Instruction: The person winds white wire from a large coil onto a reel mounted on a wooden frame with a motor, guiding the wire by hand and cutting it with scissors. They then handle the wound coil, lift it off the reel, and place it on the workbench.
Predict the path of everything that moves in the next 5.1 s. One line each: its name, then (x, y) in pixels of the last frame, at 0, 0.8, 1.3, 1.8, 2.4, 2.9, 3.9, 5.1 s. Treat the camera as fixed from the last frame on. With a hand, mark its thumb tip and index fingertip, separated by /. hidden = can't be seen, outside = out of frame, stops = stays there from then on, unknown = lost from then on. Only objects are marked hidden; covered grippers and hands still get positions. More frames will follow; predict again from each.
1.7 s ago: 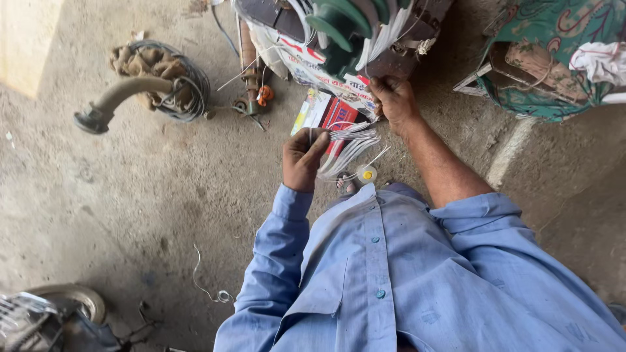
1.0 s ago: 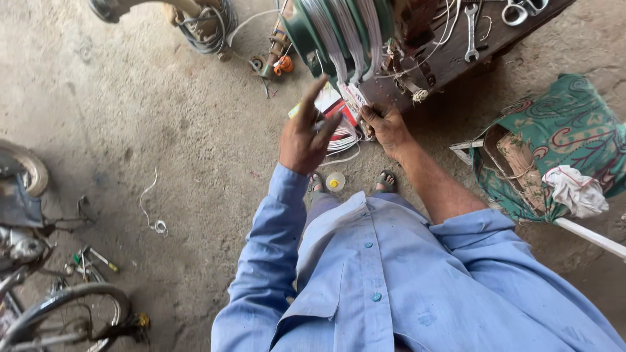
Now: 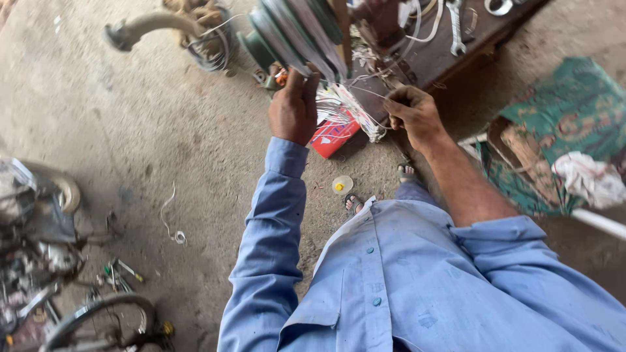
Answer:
large metal scissors: (501, 6) (501, 6) (501, 6) outside (512, 14) (472, 124) (418, 118) (397, 127)
white wire coil: (330, 112) (320, 118) (331, 116) (330, 115) (332, 114) (341, 111) (342, 113) (348, 113)
left hand: (315, 76)/(307, 79) (297, 103)/(299, 100) (305, 89)/(300, 86) (304, 95)/(303, 93) (308, 87)/(305, 88) (323, 73)/(317, 66) (328, 69)/(324, 65) (328, 79)/(323, 72)
right hand: (387, 101)/(389, 101) (483, 16)/(486, 17) outside (492, 10)/outside (489, 29)/(500, 39) (484, 147)/(483, 141) (428, 150)/(454, 138) (414, 159)/(433, 151)

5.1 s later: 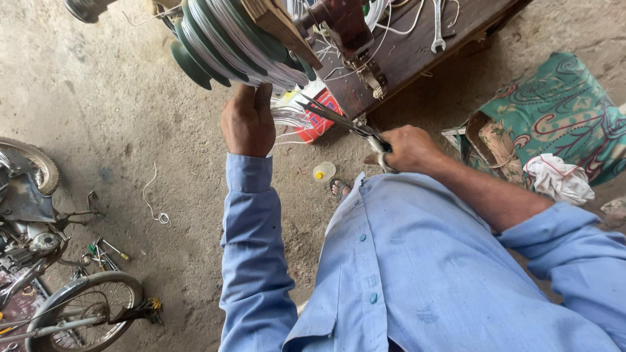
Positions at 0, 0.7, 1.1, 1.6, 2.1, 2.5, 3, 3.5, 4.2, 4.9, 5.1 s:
large metal scissors: (354, 127) (331, 102) (352, 121) (418, 149) (469, 17) (420, 11) stops
white wire coil: (290, 119) (286, 116) (290, 121) (289, 119) (290, 117) (294, 111) (292, 117) (291, 114) (292, 103) (267, 118) (283, 147)
left hand: (267, 84)/(263, 76) (268, 82)/(264, 79) (266, 84)/(264, 78) (265, 85)/(262, 86) (262, 87)/(261, 83) (271, 89)/(267, 93) (280, 82)/(272, 93) (290, 80)/(277, 86) (279, 67)/(293, 66) (274, 108)/(276, 105) (315, 154)/(317, 152)
right hand: (368, 160)/(389, 153) (342, 130)/(360, 117) (373, 151)/(383, 140) (428, 165)/(441, 166) (445, 35)/(461, 41) (381, 69)/(382, 72) (309, 93)/(310, 97) (304, 101)/(297, 86) (311, 103)/(293, 72) (297, 118)/(302, 100) (280, 113)/(287, 106)

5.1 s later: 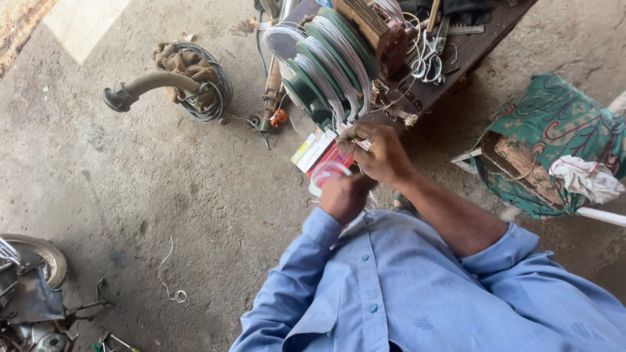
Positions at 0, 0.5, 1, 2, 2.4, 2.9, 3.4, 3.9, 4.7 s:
white wire coil: (335, 182) (332, 189) (314, 205) (277, 147) (276, 142) (272, 129) (297, 163) (313, 188) (335, 227)
left hand: (368, 182)/(368, 182) (367, 195)/(364, 192) (289, 198)/(289, 189) (343, 107)/(339, 104) (342, 106)/(337, 101) (342, 110)/(335, 108) (332, 122)/(328, 122) (330, 179)/(330, 177) (302, 228)/(306, 222)
right hand: (342, 144)/(345, 138) (328, 143)/(328, 137) (356, 133)/(351, 124) (361, 124)/(351, 98) (354, 118)/(349, 90) (349, 124)/(350, 108) (351, 119)/(353, 115) (362, 131)/(366, 134) (390, 193)/(387, 180)

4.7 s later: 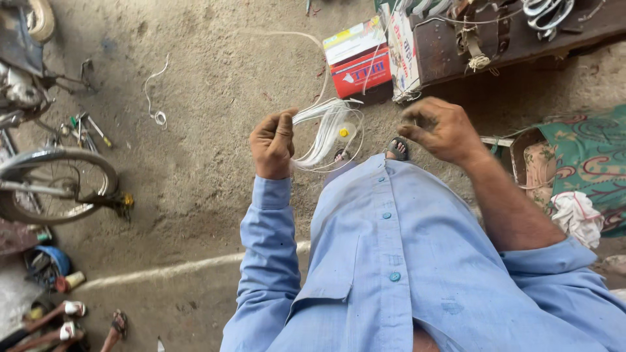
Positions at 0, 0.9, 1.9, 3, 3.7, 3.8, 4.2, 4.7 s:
white wire coil: (323, 135) (304, 170) (368, 202) (426, 218) (413, 207) (412, 208) (418, 225) (427, 232)
left hand: (288, 117)/(297, 114) (286, 148)/(292, 126) (302, 178)/(319, 185) (343, 212)/(364, 205) (346, 202)/(359, 185) (344, 202)/(357, 196) (339, 183)/(333, 171) (423, 211)/(429, 187)
right hand: (398, 132)/(405, 117) (308, 156)/(305, 106) (385, 182)/(377, 165) (494, 205)/(489, 187) (462, 182)/(460, 174) (465, 184)/(460, 175) (470, 201)/(462, 195) (445, 217)/(443, 201)

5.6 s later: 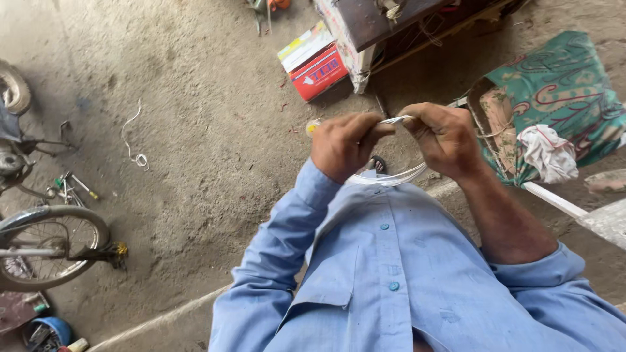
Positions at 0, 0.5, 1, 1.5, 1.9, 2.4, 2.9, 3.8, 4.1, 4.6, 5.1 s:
white wire coil: (389, 151) (381, 141) (375, 146) (377, 164) (376, 159) (380, 143) (396, 145) (394, 159) (404, 162) (405, 162) (406, 146)
left hand: (387, 136)/(377, 116) (282, 122)/(324, 121) (322, 139)/(329, 126) (337, 156)/(340, 155) (320, 159)/(328, 173) (334, 143)/(340, 128) (389, 104)/(387, 121) (380, 119)/(380, 135) (387, 137)/(380, 149) (393, 145)/(385, 152) (408, 177)/(400, 154)
right hand: (405, 120)/(402, 115) (441, 95)/(432, 100) (419, 100)/(413, 109) (336, 99)/(344, 107) (399, 96)/(400, 102) (414, 88)/(416, 95) (417, 100)/(407, 94) (416, 151)/(402, 137) (418, 144)/(411, 116) (410, 140)/(409, 128) (446, 146)/(433, 135)

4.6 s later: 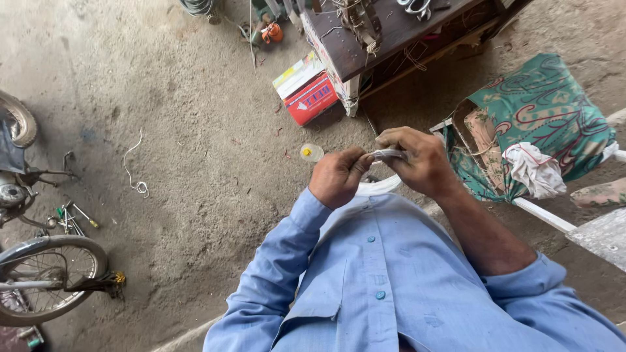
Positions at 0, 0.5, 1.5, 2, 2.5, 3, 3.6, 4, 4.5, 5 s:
white wire coil: (379, 173) (379, 161) (490, 25) outside outside outside outside outside outside outside
left hand: (369, 158)/(362, 166) (384, 187)/(377, 167) (404, 4)/(411, 1) (345, 73)/(347, 73) (358, 120)/(354, 121) (365, 142)/(360, 144) (351, 117)/(344, 119) (356, 97)/(349, 98) (291, 101)/(286, 100) (239, 88)/(230, 85)
right hand: (383, 154)/(381, 143) (418, 158)/(405, 149) (598, 12)/(563, 38) unknown

